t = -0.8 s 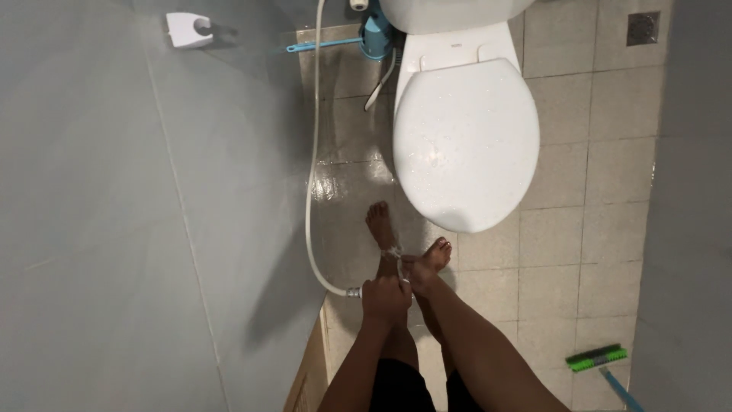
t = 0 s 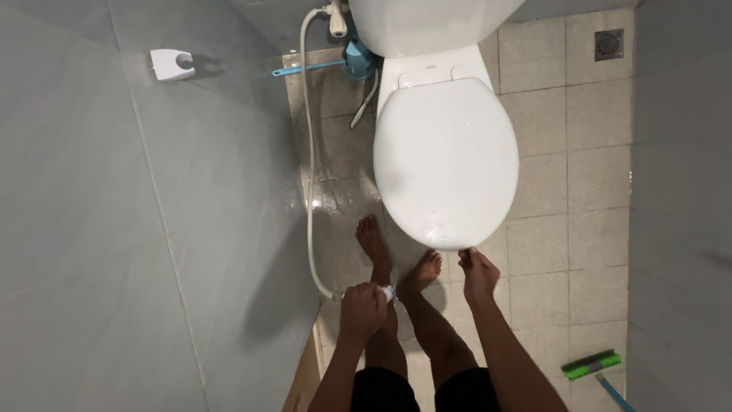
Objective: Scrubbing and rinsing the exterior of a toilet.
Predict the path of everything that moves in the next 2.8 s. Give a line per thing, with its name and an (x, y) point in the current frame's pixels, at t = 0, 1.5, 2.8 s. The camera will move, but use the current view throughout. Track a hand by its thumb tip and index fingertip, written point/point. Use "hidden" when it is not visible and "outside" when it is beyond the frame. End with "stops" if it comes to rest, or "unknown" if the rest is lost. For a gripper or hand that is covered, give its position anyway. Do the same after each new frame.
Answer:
white bidet sprayer with hose: (375, 294) (265, 67) (264, 44)
white toilet lid: (446, 162) outside outside
left hand: (380, 288)/(377, 298) (290, 79)/(280, 64) (274, 58)/(270, 35)
right hand: (474, 249)/(466, 251) (530, 185)/(522, 196) (495, 222)/(489, 225)

